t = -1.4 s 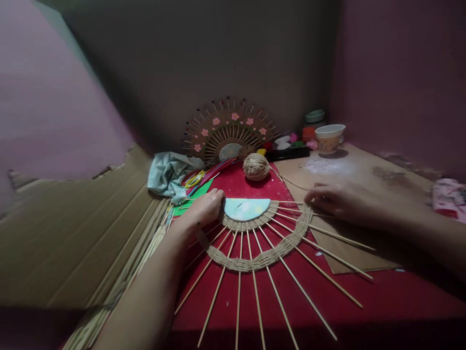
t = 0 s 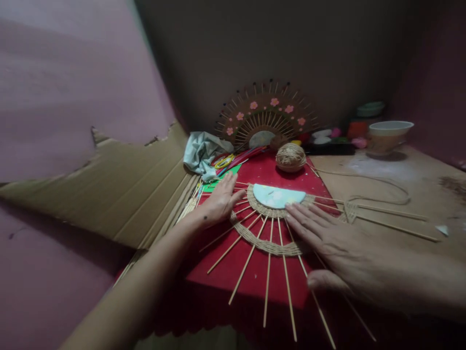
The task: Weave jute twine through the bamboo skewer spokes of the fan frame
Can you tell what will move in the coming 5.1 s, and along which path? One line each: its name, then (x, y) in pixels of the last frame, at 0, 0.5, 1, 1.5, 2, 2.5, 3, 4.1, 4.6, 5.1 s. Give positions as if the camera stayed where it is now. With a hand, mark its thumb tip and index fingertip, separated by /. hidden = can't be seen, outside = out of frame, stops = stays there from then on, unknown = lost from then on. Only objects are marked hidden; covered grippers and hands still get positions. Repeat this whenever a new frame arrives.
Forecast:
bamboo skewer fan frame: (275, 222) (272, 221) (272, 217) (273, 213) (276, 221) (280, 219) (285, 219) (286, 217) (285, 218) (282, 220)
strand of jute twine: (379, 181) (379, 181) (379, 181) (379, 181) (369, 177) (361, 174) (366, 172) (378, 189) (379, 191) (382, 189)
left hand: (246, 194)/(239, 179) (238, 189)/(233, 178) (217, 172)/(218, 171) (216, 169)/(216, 172) (254, 186)/(253, 183) (338, 214)/(338, 217) (354, 218)/(354, 212) (362, 217)/(355, 227) (366, 220)/(366, 216) (356, 224)/(363, 207)
right hand: (301, 279)/(281, 215) (258, 266)/(249, 212) (265, 262)/(250, 215) (264, 258)/(249, 214) (324, 180)/(305, 177) (349, 201)/(348, 209) (355, 198)/(356, 206) (463, 236)/(462, 248) (443, 228)/(462, 241) (450, 231)/(448, 239)

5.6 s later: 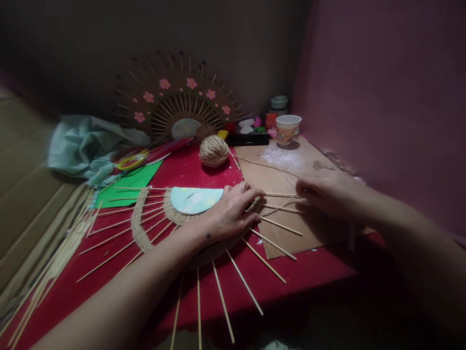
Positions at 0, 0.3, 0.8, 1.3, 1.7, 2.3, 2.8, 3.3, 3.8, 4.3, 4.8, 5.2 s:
strand of jute twine: (280, 170) (282, 192) (268, 185) (268, 183) (267, 174) (280, 169) (287, 177) (273, 181) (269, 209) (271, 216) (285, 224) (290, 200)
left hand: (260, 215)/(267, 197) (260, 215)/(265, 194) (261, 216)/(267, 203) (264, 200)/(264, 191) (263, 192)/(269, 183) (258, 190)/(270, 190) (257, 187)/(265, 189) (258, 189)/(264, 192) (260, 191)/(265, 191) (265, 209)/(269, 215) (264, 219)/(265, 221) (267, 218)/(266, 218)
right hand: (302, 191)/(304, 197) (291, 179)/(288, 185) (275, 174)/(273, 176) (276, 176)/(276, 179) (273, 177)/(273, 180) (292, 186)/(290, 190) (306, 196)/(308, 202) (281, 207)/(284, 215) (284, 221)/(280, 231) (283, 220)/(277, 228) (299, 223)/(296, 234) (306, 225)/(304, 234)

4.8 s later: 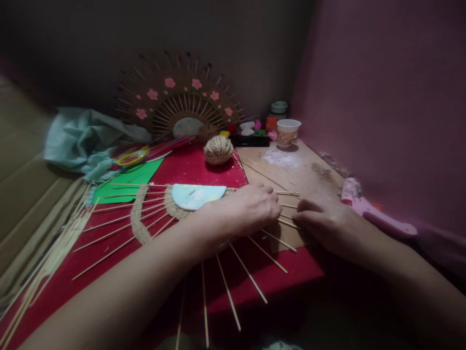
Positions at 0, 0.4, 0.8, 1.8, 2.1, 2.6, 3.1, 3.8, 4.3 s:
strand of jute twine: (288, 220) (294, 197) (293, 200) (290, 196) (294, 209) (278, 206) (255, 188) (243, 203) (244, 216)
left hand: (268, 216)/(268, 217) (271, 214)/(270, 215) (271, 212)/(272, 214) (269, 212)/(271, 214) (270, 211)/(272, 214) (267, 209)/(269, 215) (263, 204)/(263, 210) (252, 232)/(240, 241) (249, 249)/(247, 255)
right hand: (302, 218)/(299, 229) (309, 220)/(306, 229) (309, 220)/(313, 231) (306, 206)/(312, 216) (304, 197)/(313, 207) (306, 206)/(306, 213) (269, 189)/(257, 187) (268, 216)/(262, 209) (270, 222)/(261, 215)

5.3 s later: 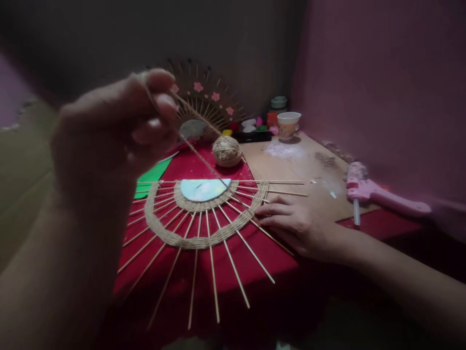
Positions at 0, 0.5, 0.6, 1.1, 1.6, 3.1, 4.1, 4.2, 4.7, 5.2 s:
ball of jute twine: (226, 151) (212, 146) (209, 145) (195, 141) (204, 154) stops
strand of jute twine: (197, 154) (195, 211) (195, 222) (193, 276) (171, 238) (199, 226) (220, 241) (219, 241) (219, 244) (217, 251)
right hand: (270, 226)/(256, 228) (270, 225)/(256, 229) (271, 226)/(257, 230) (273, 225)/(259, 229) (280, 220)/(258, 227) (281, 229)/(268, 236) (288, 227)/(272, 237) (288, 226)/(272, 237) (266, 229)/(269, 235) (266, 228)/(271, 235)

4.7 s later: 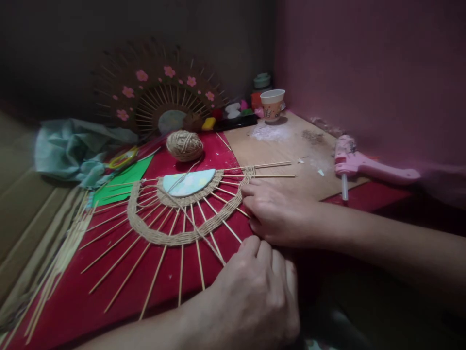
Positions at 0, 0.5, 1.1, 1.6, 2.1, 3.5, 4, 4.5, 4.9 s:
bamboo skewer fan frame: (189, 210) (189, 211) (187, 211) (186, 212) (177, 214) (185, 213) (184, 214) (182, 215) (179, 214)
strand of jute twine: (204, 238) (201, 245) (205, 240) (209, 236) (208, 245) (237, 276) (211, 258) (189, 241) (174, 230)
left hand: (282, 280)/(279, 273) (276, 289)/(273, 278) unknown
right hand: (252, 216)/(256, 222) (252, 216)/(257, 222) (260, 210)/(251, 209) (259, 210)/(246, 213) (229, 234)/(212, 239) (233, 244)/(232, 255) (232, 244)/(226, 256) (228, 244)/(217, 245) (225, 244)/(216, 247)

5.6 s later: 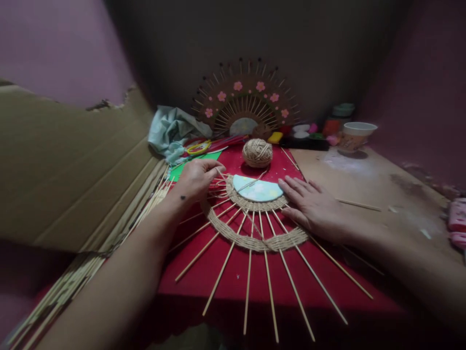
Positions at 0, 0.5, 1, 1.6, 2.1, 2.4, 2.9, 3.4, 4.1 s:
ball of jute twine: (257, 153) (257, 153) (257, 153) (262, 139) (292, 137) (284, 140) stops
strand of jute twine: (240, 204) (218, 197) (215, 183) (229, 122) (190, 88) (214, 197) (216, 182) (221, 195) (216, 197)
left hand: (224, 169)/(225, 174) (192, 136)/(205, 146) (182, 88)/(196, 98) outside outside (211, 132)/(214, 127) (266, 241)/(262, 241) (257, 243)/(250, 250) (253, 236)/(248, 246)

